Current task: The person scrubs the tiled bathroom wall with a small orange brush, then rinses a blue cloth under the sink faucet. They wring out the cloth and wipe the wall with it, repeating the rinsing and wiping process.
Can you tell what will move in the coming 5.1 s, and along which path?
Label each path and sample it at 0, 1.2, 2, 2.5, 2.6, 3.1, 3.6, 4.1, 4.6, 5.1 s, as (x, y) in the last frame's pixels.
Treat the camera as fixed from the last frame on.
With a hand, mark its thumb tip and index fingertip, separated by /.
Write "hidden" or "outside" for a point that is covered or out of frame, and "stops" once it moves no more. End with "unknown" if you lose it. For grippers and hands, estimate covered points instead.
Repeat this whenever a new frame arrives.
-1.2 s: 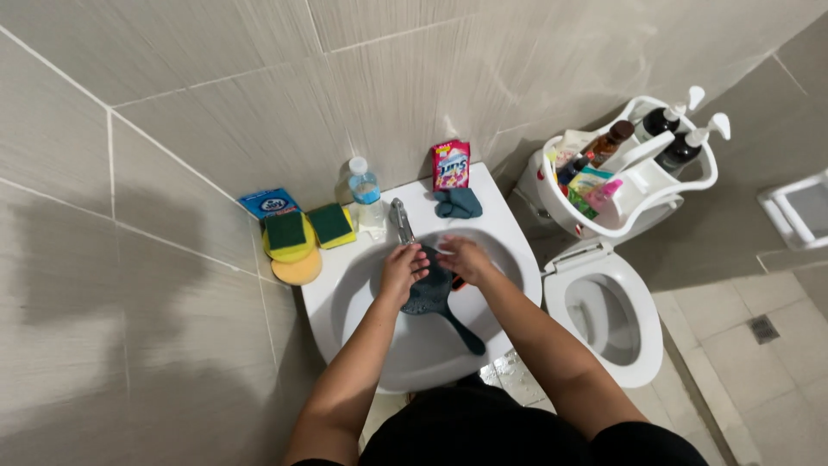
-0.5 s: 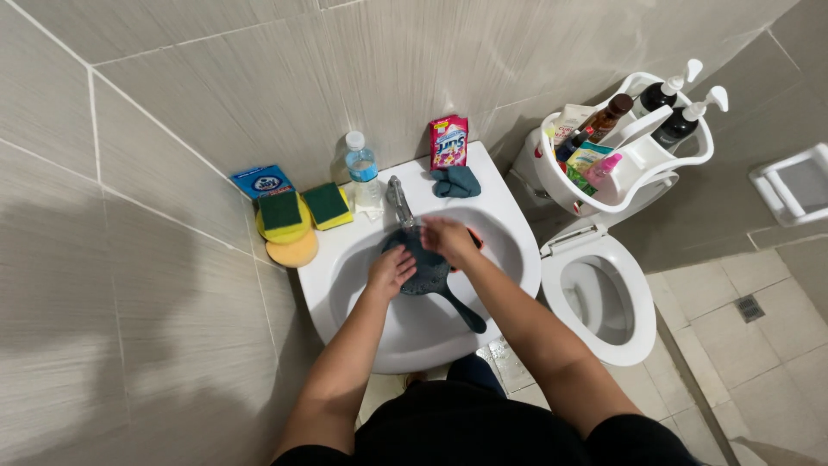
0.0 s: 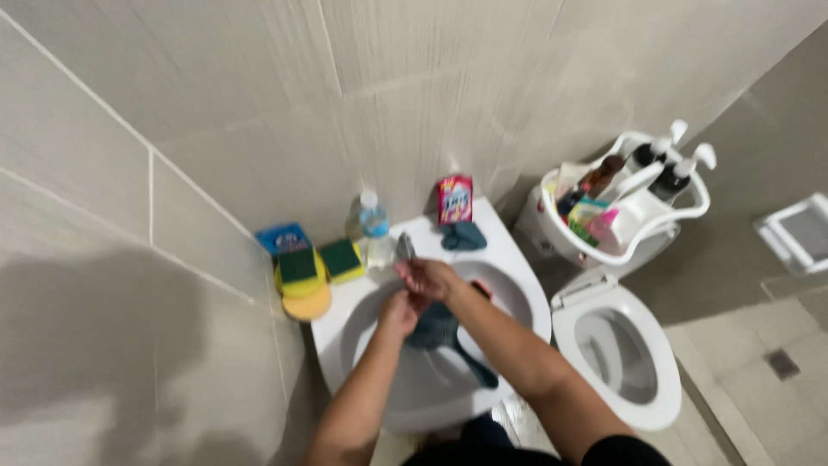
chrome faucet lever handle: (405, 247) (423, 240) (423, 240) (423, 240) (423, 240) (424, 249) (416, 257) stops
left hand: (411, 275)/(417, 272) (408, 279)/(411, 281) (420, 281)/(420, 279) (425, 283)/(424, 287) (424, 284)/(423, 288) (426, 264)/(424, 260) (419, 272)/(419, 268) (427, 276)/(426, 277) (447, 294)/(450, 295) (485, 298)/(482, 296)
right hand: (409, 259)/(399, 264) (429, 275)/(424, 267) (439, 275)/(432, 274) (427, 288)/(422, 286) (425, 288)/(424, 288) (441, 263)/(443, 250) (430, 275)/(424, 263) (436, 267)/(427, 259) (464, 286)/(462, 279) (499, 306)/(498, 297)

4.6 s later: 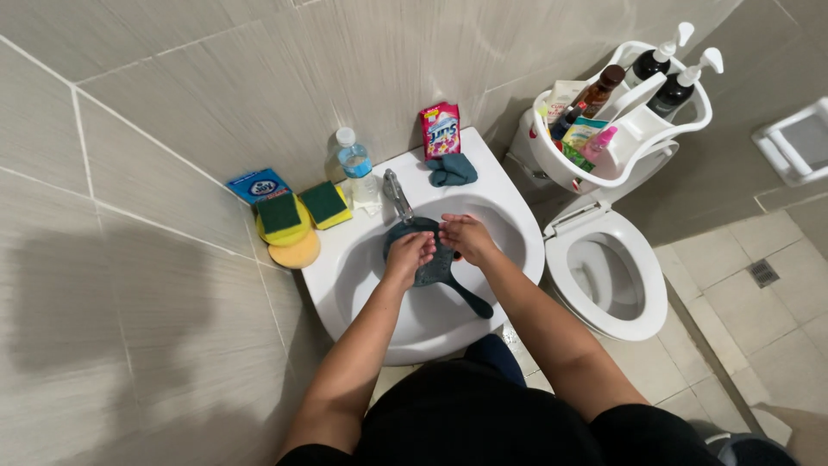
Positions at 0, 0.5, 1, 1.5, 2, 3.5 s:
chrome faucet lever handle: (393, 183) (393, 183) (393, 183) (393, 183) (393, 183) (400, 158)
left hand: (429, 233)/(432, 233) (467, 234)/(465, 232) (489, 249)/(489, 246) (472, 253)/(472, 251) (435, 245)/(440, 244) (407, 200)/(408, 197)
right hand: (446, 223)/(444, 217) (483, 241)/(482, 232) (501, 262)/(498, 253) (501, 261)/(496, 252) (449, 237)/(443, 234) (415, 165)/(408, 152)

